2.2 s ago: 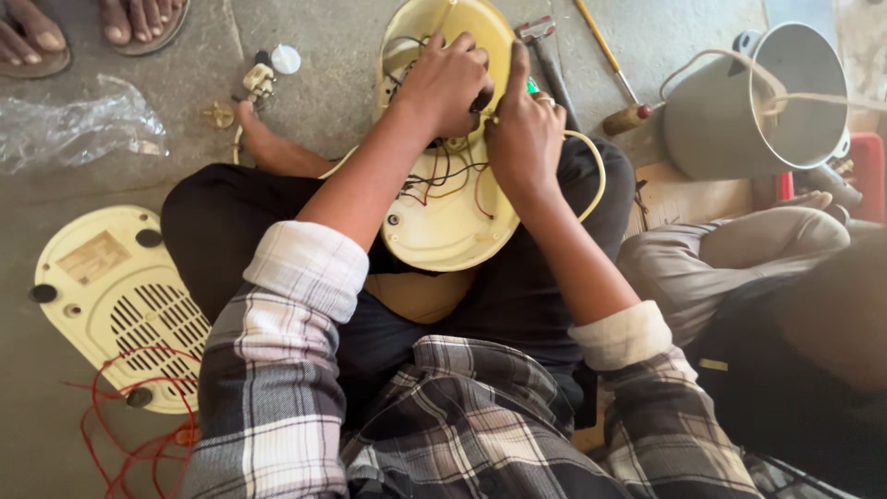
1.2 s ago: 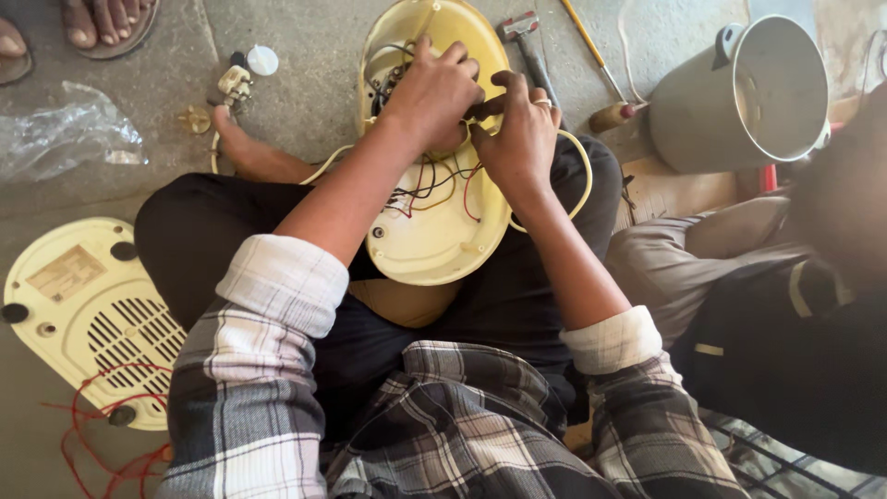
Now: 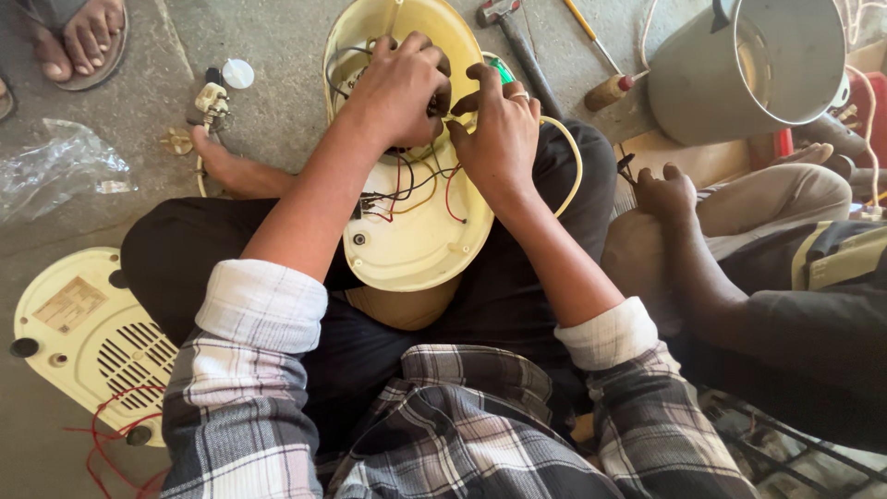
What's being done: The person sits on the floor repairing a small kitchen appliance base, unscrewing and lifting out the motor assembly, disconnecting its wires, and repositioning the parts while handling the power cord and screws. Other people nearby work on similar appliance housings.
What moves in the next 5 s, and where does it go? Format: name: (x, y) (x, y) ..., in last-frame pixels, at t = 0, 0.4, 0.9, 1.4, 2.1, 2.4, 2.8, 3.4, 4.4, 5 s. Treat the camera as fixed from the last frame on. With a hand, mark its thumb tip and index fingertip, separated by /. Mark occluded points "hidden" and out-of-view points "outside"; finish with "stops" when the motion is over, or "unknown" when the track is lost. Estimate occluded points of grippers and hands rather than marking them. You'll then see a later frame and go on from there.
cream appliance base with motor: (413, 150) (407, 153) (412, 153) (416, 158) (427, 155) (430, 153) (433, 152) (433, 146) (411, 142) (408, 145)
left hand: (431, 119)/(435, 111) (424, 122)/(427, 103) (418, 100)/(428, 96) (420, 100)/(432, 99) (427, 100)/(435, 100) (431, 101)/(438, 99) (435, 105)/(444, 103) (444, 107)/(450, 101) (428, 118)/(433, 97) (434, 85)/(426, 80)
right hand: (458, 125)/(473, 71) (458, 121)/(460, 66) (453, 119)/(462, 66) (461, 109)/(463, 72) (456, 120)/(452, 80) (460, 118)/(453, 77) (461, 120)/(462, 75) (468, 124)/(472, 80) (458, 117)/(457, 80) (444, 115)/(451, 75)

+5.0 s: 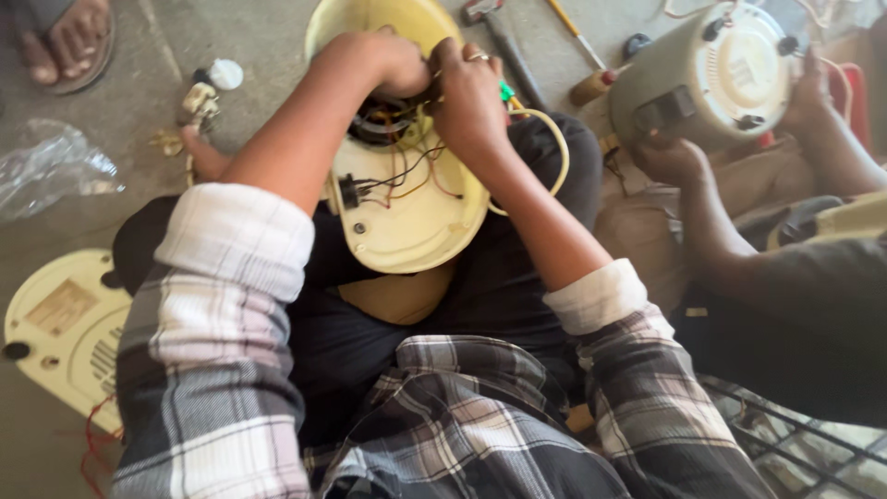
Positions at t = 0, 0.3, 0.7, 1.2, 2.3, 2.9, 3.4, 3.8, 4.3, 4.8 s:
cream appliance base with motor: (399, 136) (402, 133) (404, 130) (410, 129) (420, 142) (424, 141) (427, 140) (429, 141) (423, 141) (417, 147)
left hand: (422, 75)/(415, 72) (412, 74)/(414, 78) (405, 77)/(424, 78) (397, 82)/(430, 73) (420, 96)/(429, 89) (419, 87)/(419, 85) (426, 85)/(422, 89) (428, 88)/(421, 92) (435, 93)/(428, 105) (418, 87)/(415, 93)
right hand: (433, 105)/(439, 64) (430, 103)/(437, 69) (434, 97)/(435, 75) (427, 101)/(435, 71) (442, 105)/(440, 82) (440, 112)/(445, 87) (439, 109)/(444, 89) (441, 105)/(445, 91) (435, 102)/(439, 92) (447, 100)/(445, 100)

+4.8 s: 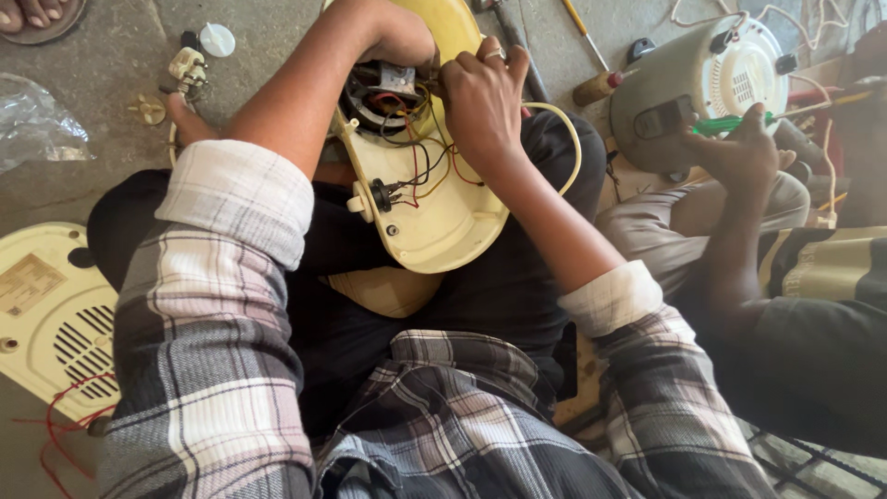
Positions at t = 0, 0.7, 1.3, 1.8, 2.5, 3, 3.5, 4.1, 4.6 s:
cream appliance base with motor: (419, 130) (430, 130) (425, 125) (405, 140) (385, 139) (381, 138) (385, 143) (391, 141) (388, 134)
left hand: (425, 68)/(419, 74) (420, 56)/(410, 55) (417, 67)/(406, 54) (413, 83)/(397, 64) (398, 99)/(374, 37) (405, 100)/(377, 23) (406, 105)/(385, 42) (397, 119)/(380, 29) (388, 112)/(378, 21)
right hand: (454, 85)/(452, 84) (453, 86)/(452, 75) (454, 75)/(445, 62) unknown

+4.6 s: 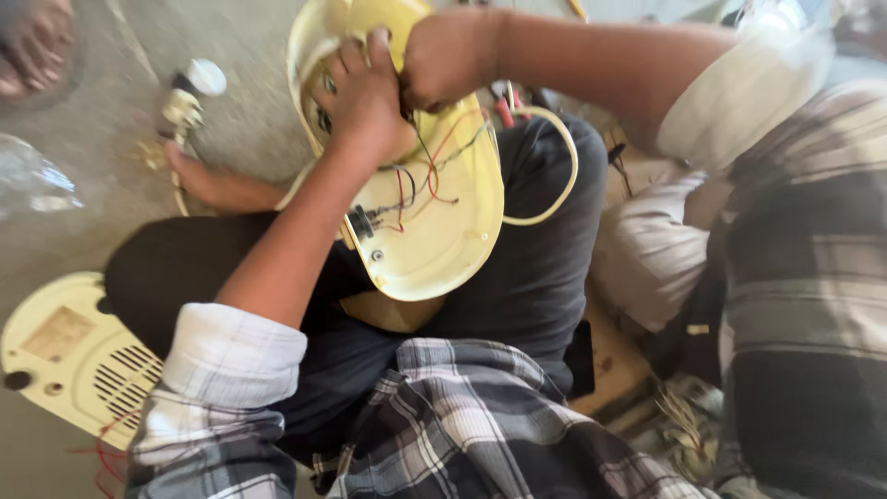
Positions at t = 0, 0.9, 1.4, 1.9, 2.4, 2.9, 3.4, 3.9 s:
small black carbon brush: (165, 134) hidden hidden hidden (253, 78) (235, 54) (350, 68) (352, 92)
left hand: (400, 120)/(379, 31) (182, 82)/(175, 75) (173, 104)/(164, 104) (182, 81)/(188, 93) (234, 106)/(227, 98) (241, 94)/(223, 55) (337, 81)/(335, 63) (293, 110)/(294, 82)
right hand: (430, 104)/(425, 99) (414, 70)/(427, 26) (419, 72)/(429, 45) (420, 68)/(427, 40) (390, 81)/(393, 55) (344, 114)/(321, 56) (394, 90)/(392, 73) (405, 88)/(407, 76)

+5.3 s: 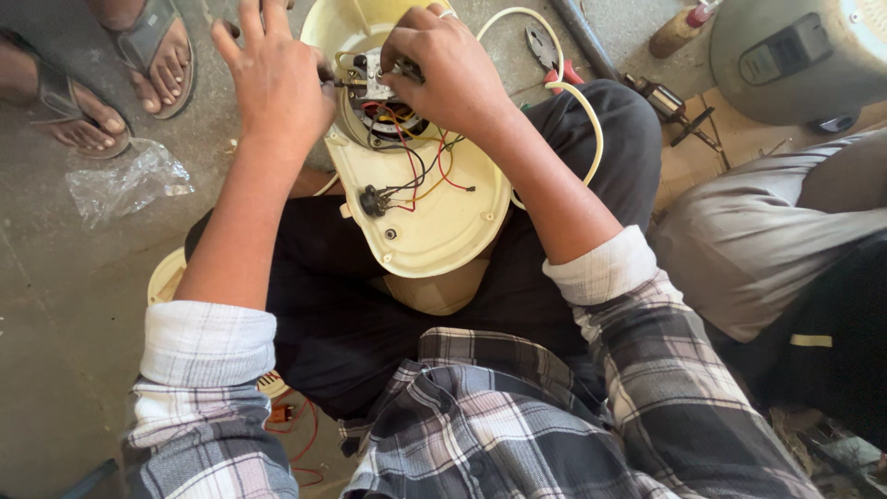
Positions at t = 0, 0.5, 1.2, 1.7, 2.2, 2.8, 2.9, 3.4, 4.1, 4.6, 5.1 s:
left hand: (320, 87)/(317, 70) (316, 88)/(315, 75) (321, 97)/(323, 74) (326, 93)/(333, 69) (324, 81)/(331, 69) (322, 86)/(334, 72) (330, 89)/(337, 73) (319, 72)/(322, 70) (319, 78)/(324, 63) (324, 83)/(322, 60) (331, 84)/(334, 64)
right hand: (389, 83)/(390, 64) (369, 86)/(357, 77) (364, 79)/(343, 74) (369, 80)/(343, 64) (370, 81)/(352, 66) (369, 85)/(351, 69) (369, 85)/(352, 68) (371, 82)/(359, 68) (360, 95)/(349, 65) (359, 82)/(358, 63) (372, 89)/(364, 64)

